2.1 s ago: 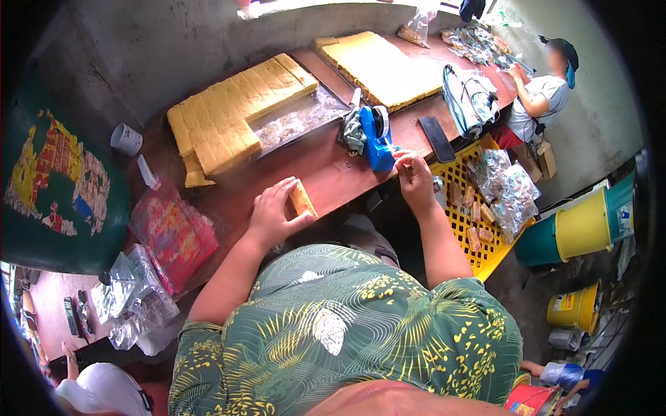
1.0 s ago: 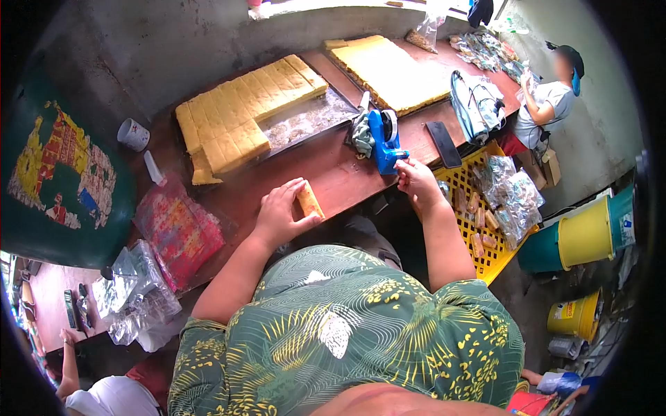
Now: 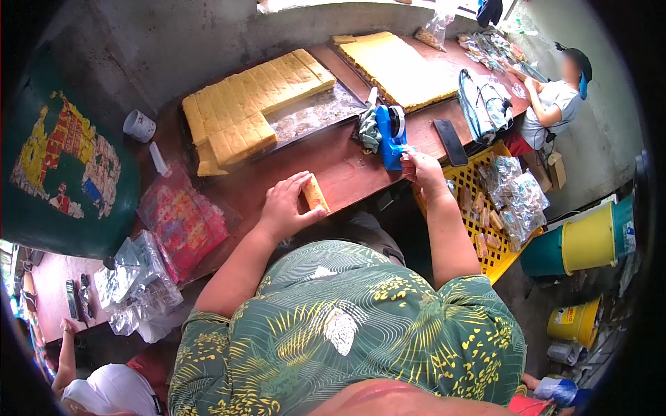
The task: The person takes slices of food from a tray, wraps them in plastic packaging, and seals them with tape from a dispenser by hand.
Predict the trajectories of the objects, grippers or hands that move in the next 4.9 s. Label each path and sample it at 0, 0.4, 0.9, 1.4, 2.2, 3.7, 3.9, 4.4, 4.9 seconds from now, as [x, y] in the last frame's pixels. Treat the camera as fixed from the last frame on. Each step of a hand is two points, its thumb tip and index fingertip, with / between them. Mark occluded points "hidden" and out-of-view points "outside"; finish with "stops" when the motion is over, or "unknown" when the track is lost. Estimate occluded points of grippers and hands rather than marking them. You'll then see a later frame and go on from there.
yellow cake slice in clear printed wrapper: [315, 196] [316, 195] [315, 195] [314, 195] [315, 196] [315, 196] [315, 196] [315, 196] [326, 207]
left hand: [323, 213]/[307, 178] [323, 214]/[307, 178] [323, 213]/[308, 177] [322, 212]/[307, 178] [320, 209]/[308, 177] [315, 214]/[307, 177] [318, 213]/[307, 176] [316, 211]/[305, 176] [311, 215]/[306, 195]
right hand: [407, 148]/[402, 158] [401, 163]/[402, 168] [404, 161]/[404, 165] [408, 158]/[408, 160] [408, 160]/[409, 161] [324, 197]/[327, 197] [331, 198]/[340, 199] [332, 207]/[341, 203] [329, 195]/[340, 195]

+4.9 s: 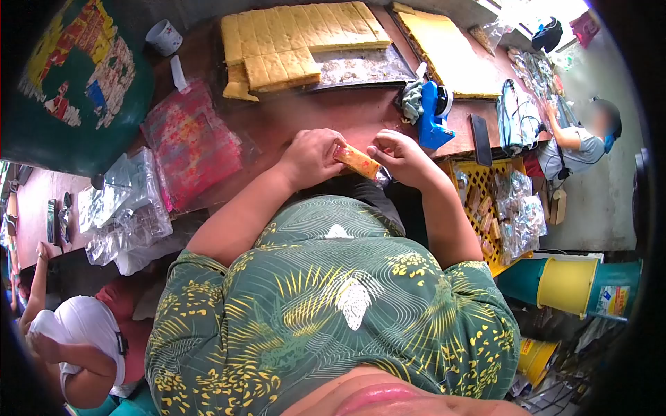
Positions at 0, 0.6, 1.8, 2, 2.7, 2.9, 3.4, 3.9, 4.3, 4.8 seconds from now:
yellow cake slice in clear printed wrapper: [358, 162] [353, 156] [352, 140] [351, 141] [341, 138] [338, 135] [282, 102] [254, 81] [245, 80] [241, 95]
crumpled green cloth: [410, 102] [410, 102] [391, 119] [395, 128] stops
black-handled knife: [420, 73] [420, 73] [420, 73] [420, 73] [416, 88] [418, 86] [474, 66] [368, 159] [362, 156] [339, 153]
left hand: [338, 167]/[339, 145] [342, 164]/[341, 148] [338, 147]/[334, 127] [336, 147]/[332, 128] [327, 136]/[323, 120] [324, 133]/[318, 114] [247, 78]/[255, 64] [193, 60]/[219, 39] [178, 66]/[202, 45] [173, 94]/[194, 58]
right hand: [366, 150]/[375, 155] [359, 158]/[374, 157] [391, 129]/[394, 119] [374, 102]/[390, 114] [397, 100]/[397, 94] [408, 104]/[420, 93] [441, 80]/[444, 72] [386, 187]/[386, 175] [384, 183]/[383, 158] [367, 177]/[365, 152]

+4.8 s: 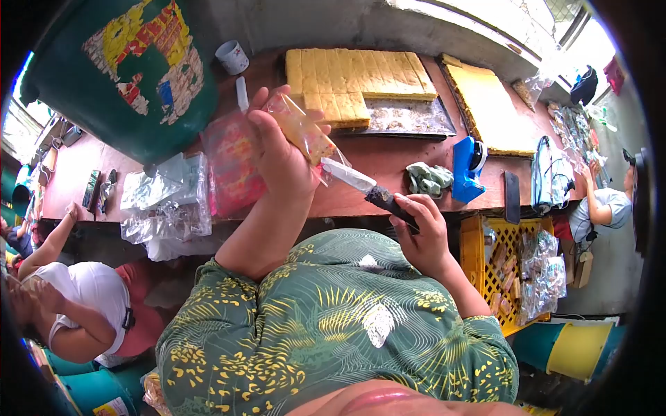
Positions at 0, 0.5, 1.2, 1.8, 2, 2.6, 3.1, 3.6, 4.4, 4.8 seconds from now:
yellow cake slice in clear printed wrapper: [301, 130] [293, 133] [289, 132] [289, 133] [290, 134] [290, 141] [291, 139] [287, 135] [296, 139] [256, 128]
black-handled knife: [373, 191] [364, 191] [363, 185] [362, 178] [361, 178] [360, 179] [362, 179] [362, 180] [361, 178] [411, 161]
left hand: [246, 117]/[265, 90] [235, 125]/[254, 95] [233, 123]/[247, 97] [237, 127]/[252, 97] [237, 127]/[252, 97] [244, 138]/[251, 106] [240, 136]/[256, 101] [235, 130]/[252, 98] [247, 133]/[260, 101] [209, 121]/[229, 103]
right hand: [395, 218]/[396, 195] [389, 218]/[390, 193] [386, 215]/[387, 192] [384, 209]/[386, 185] [383, 209]/[385, 185] [383, 210]/[384, 187] [382, 208]/[385, 185] [382, 211]/[386, 187] [380, 208]/[384, 185] [417, 189]/[423, 170]

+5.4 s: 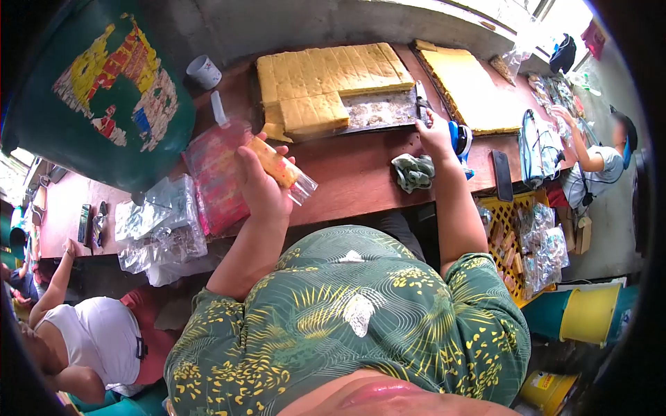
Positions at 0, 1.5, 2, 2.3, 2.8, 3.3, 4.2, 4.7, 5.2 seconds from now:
yellow cake slice in clear printed wrapper: [275, 164] [367, 201] [353, 200] [352, 188] [352, 187] [323, 175] [295, 172] [303, 167] [330, 169]
left hand: [235, 149]/[250, 136] [379, 224]/[377, 194] [374, 222]/[370, 187] [361, 204]/[361, 170] [333, 173]/[343, 155] [292, 152]/[307, 139] [264, 148]/[278, 140] [303, 166]/[282, 137] [324, 166]/[308, 149]
right hand: [418, 120]/[423, 110] [391, 211]/[403, 212] [362, 203]/[367, 210] [354, 193]/[366, 197] [385, 188]/[393, 175] [459, 174]/[472, 161] [493, 171]/[510, 165] [395, 203]/[394, 187] [350, 199]/[349, 162]

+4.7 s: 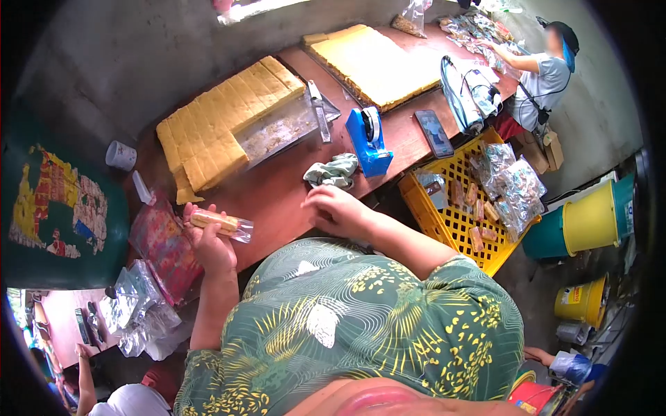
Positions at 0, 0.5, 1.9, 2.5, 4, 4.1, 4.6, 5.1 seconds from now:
yellow cake slice in clear printed wrapper: [216, 223] [236, 216] [277, 222] [269, 221] [296, 210] [294, 217] [316, 224] hidden
left hand: [215, 222]/[190, 202] [233, 214]/[217, 202] [269, 230]/[270, 214] [272, 230]/[265, 210] [309, 214]/[303, 190] [308, 224]/[300, 193] [298, 209]/[321, 202] [222, 216]/[228, 217]
right hand: [315, 221]/[306, 207] [263, 238]/[244, 208] [295, 216]/[288, 212] [294, 229]/[281, 214] [315, 215]/[316, 220] [292, 223]/[297, 220] [313, 240]/[316, 215] [410, 170]/[418, 147]

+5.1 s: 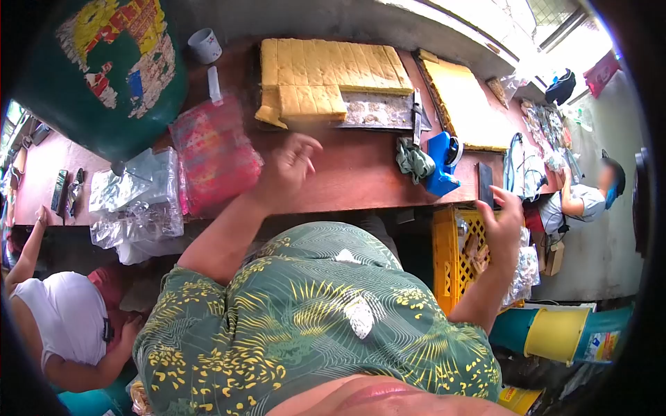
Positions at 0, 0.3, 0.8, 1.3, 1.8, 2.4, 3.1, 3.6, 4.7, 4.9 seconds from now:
yellow cake slice: [337, 102] [337, 102] [336, 99] [341, 98] [391, 119] [394, 162] [346, 175] [347, 177] [349, 190] [349, 190]
clear plastic wrapper sheet: hidden [217, 148] [217, 148] [214, 148] [221, 151] [339, 202] [334, 195] [339, 196] [342, 201] [346, 203]
left hand: [311, 152]/[312, 156] [243, 141]/[229, 129] [240, 140]/[230, 143] [241, 139]/[232, 139] [219, 125]/[217, 124] [355, 189]/[360, 163] [321, 203]/[313, 160] [322, 191]/[317, 159] [330, 148]/[328, 143] [334, 156]/[334, 150]
right hand: [482, 202]/[494, 189] [364, 138]/[368, 114] [342, 117]/[342, 88] [348, 115]/[348, 88] [404, 127]/[388, 118] [400, 171]/[389, 155] [357, 187]/[355, 160] [348, 208]/[346, 189] [363, 230]/[361, 222] [374, 222]/[371, 213]

